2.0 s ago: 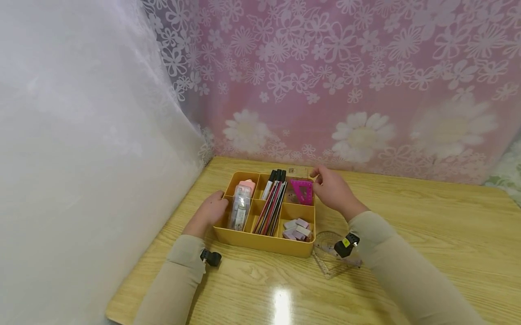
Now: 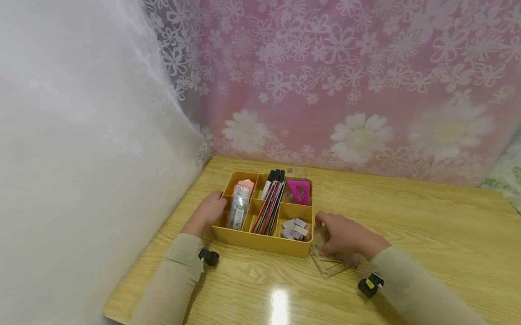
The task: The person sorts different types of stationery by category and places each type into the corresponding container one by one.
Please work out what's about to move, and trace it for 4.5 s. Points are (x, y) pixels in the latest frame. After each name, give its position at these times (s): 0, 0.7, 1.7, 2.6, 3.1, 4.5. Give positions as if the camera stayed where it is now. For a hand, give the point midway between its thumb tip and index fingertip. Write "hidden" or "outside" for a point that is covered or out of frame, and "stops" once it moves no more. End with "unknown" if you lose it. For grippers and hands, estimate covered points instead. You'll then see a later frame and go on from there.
clear plastic protractor: (324, 242) (329, 213) (302, 187) hidden hidden hidden
clear set square with purple markings: (344, 257) (344, 257) (344, 257) (344, 257) (341, 254) (340, 226)
right hand: (323, 240) (334, 198) (311, 183) (325, 223) (343, 252) (343, 218)

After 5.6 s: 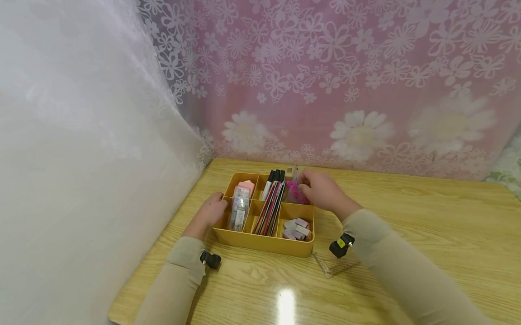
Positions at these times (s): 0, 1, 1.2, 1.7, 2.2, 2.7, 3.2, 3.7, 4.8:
clear set square with brown markings: (332, 265) (332, 265) (332, 265) (332, 265) (326, 264) (327, 262) (328, 254) (326, 220) (300, 184)
right hand: (304, 185) (321, 206) (327, 224) (333, 261) (333, 262) (334, 262) (328, 248) (323, 207) (313, 178)

